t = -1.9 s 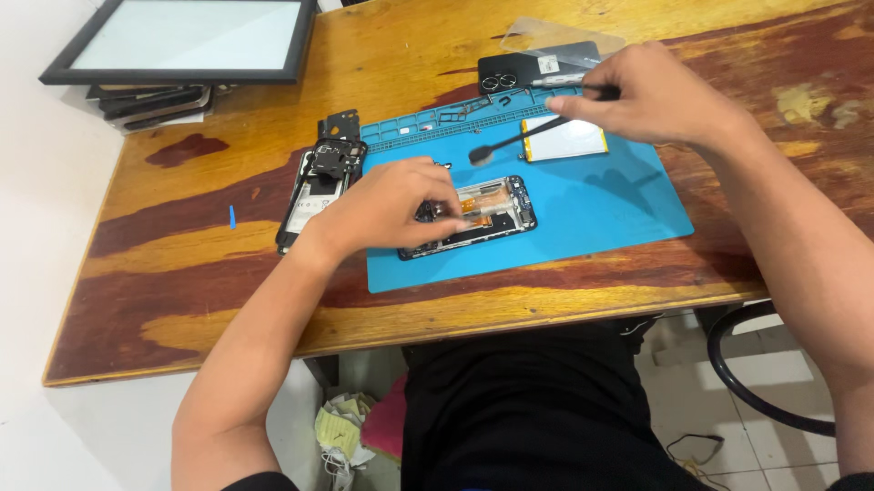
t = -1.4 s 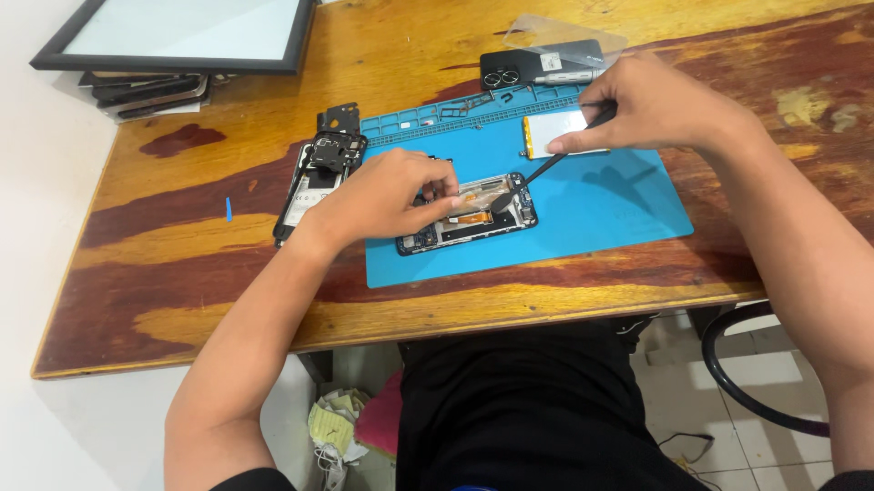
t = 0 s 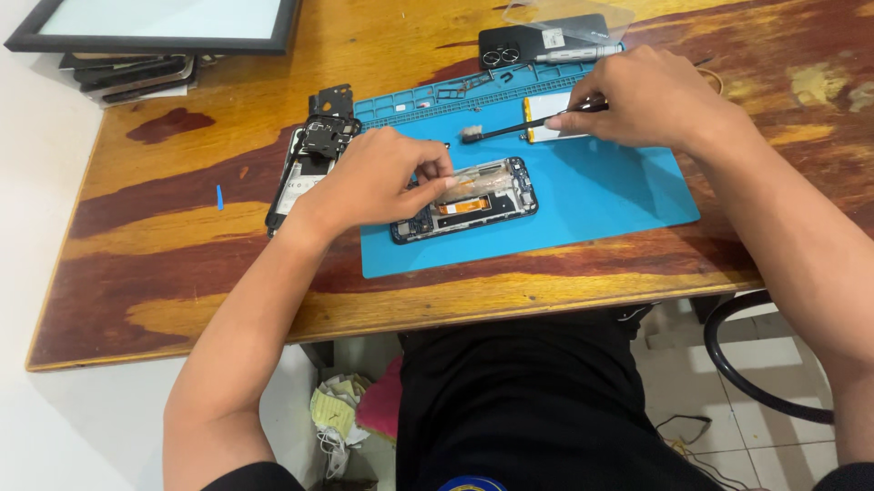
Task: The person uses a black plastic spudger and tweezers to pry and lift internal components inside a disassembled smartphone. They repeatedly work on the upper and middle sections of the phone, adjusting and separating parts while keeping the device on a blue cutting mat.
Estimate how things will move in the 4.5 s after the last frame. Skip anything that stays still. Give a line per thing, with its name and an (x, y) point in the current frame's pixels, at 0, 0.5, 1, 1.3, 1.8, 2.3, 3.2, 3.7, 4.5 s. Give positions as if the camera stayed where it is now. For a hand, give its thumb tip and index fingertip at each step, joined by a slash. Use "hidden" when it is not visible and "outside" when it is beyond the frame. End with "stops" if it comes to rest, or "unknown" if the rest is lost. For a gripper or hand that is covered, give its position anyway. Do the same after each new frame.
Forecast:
left hand: (448, 182)/(443, 179) (455, 191)/(446, 183) (479, 198)/(462, 188) (471, 191)/(462, 185) (470, 186)/(463, 182) (470, 186)/(461, 178) (471, 183)/(462, 179) (470, 181)/(462, 173) (470, 180)/(466, 172)
right hand: (546, 127)/(570, 107) (534, 173)/(530, 162) (539, 191)/(522, 181) (555, 189)/(523, 183) (545, 187)/(517, 178) (549, 186)/(518, 185) (546, 191)/(519, 184) (545, 185)/(526, 177) (534, 181)/(515, 172)

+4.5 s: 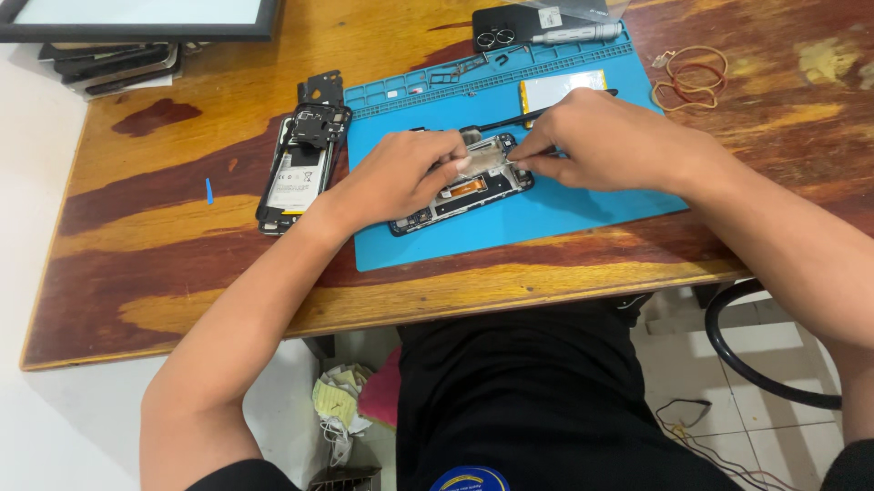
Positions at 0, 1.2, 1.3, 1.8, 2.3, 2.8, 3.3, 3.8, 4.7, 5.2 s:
metal tweezers: (527, 160) (521, 165) (521, 165) (524, 165) (522, 165) (517, 167) (511, 172) (492, 174) (510, 169) (501, 171)
left hand: (466, 167)/(461, 158) (453, 176)/(445, 164) (454, 177)/(444, 165) (455, 177)/(447, 164) stops
right hand: (531, 166)/(511, 158) (524, 178)/(504, 163) (523, 177)/(503, 165) (526, 177)/(507, 164) (528, 176)/(506, 164) (529, 175)/(505, 169) (516, 173)/(502, 171) (502, 176)/(490, 172) (512, 176)/(508, 167) (497, 180)/(494, 168)

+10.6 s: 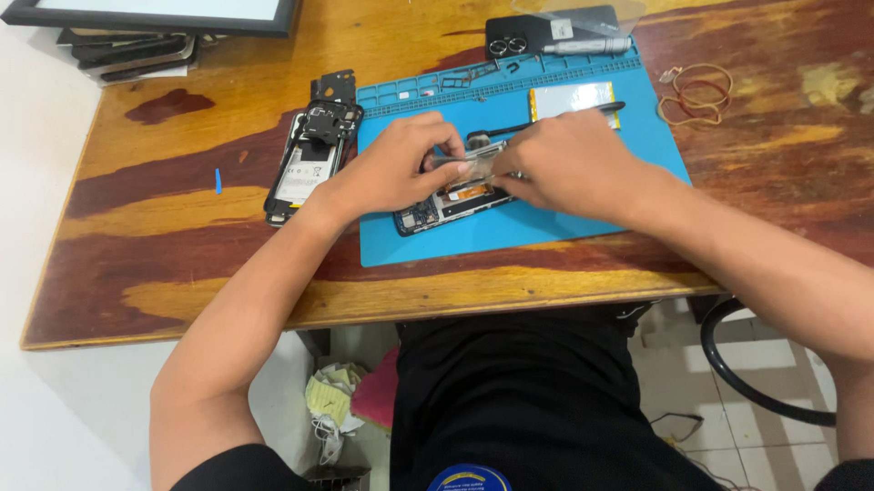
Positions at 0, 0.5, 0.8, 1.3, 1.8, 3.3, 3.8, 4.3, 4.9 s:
metal tweezers: (505, 176) (498, 177) (496, 177) (497, 175) (522, 146) (495, 215) stops
left hand: (466, 171)/(458, 158) (466, 170)/(458, 161) (467, 171)/(458, 161) (469, 173)/(458, 161) (467, 191)/(458, 183) (412, 192)/(440, 198) (415, 190)/(435, 199) (426, 201)/(411, 203) (420, 195)/(421, 201)
right hand: (504, 187)/(506, 177) (500, 185)/(503, 175) (498, 182)/(498, 174) (498, 183)/(500, 173) (507, 167)/(519, 144) (487, 235)/(472, 198) (490, 230)/(476, 199) stops

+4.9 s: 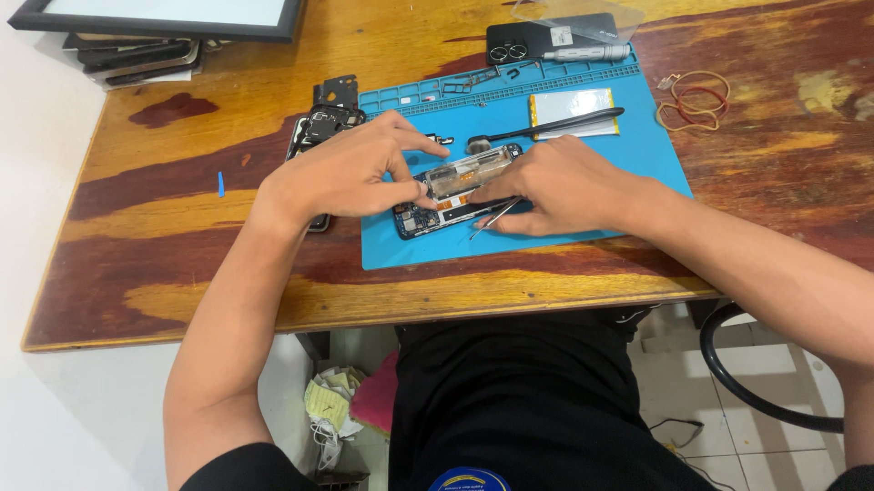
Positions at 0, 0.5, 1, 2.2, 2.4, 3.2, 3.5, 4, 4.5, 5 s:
left hand: (421, 199)/(422, 205) (424, 217)/(416, 211) (425, 220)/(415, 212) (434, 213)/(420, 210) (433, 218)/(423, 209) (425, 210)/(438, 200) stops

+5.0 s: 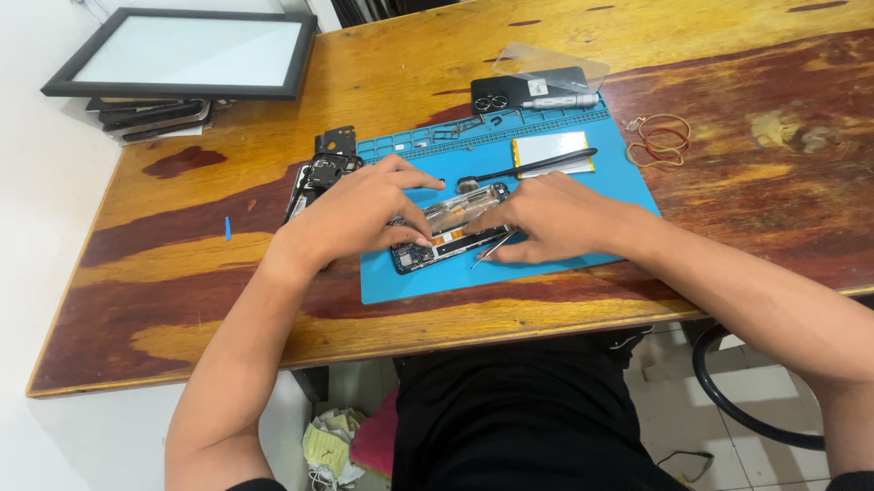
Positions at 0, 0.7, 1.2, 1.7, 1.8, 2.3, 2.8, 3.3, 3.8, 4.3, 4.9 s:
metal tweezers: (497, 243) (498, 243) (497, 243) (510, 233) (513, 229) (536, 206) (537, 207) (532, 216) (544, 172) (538, 176) (541, 178)
left hand: (422, 250)/(432, 241) (422, 252)/(427, 241) (421, 265)/(421, 246) (429, 264)/(423, 242) (429, 263)/(425, 241) (438, 267)/(429, 244) (459, 268)/(435, 232) (477, 255)/(496, 218) (475, 258)/(494, 226) (486, 261)/(491, 199) (489, 263)/(495, 200)
right hand: (494, 262)/(472, 231) (497, 260)/(476, 238) (492, 261)/(475, 238) (508, 250)/(504, 234) (508, 248)/(513, 232) (529, 243)/(526, 215) (527, 248)/(526, 219) (526, 257)/(526, 218) (528, 177)/(536, 169) (531, 185)/(537, 168) (527, 188)/(535, 171)

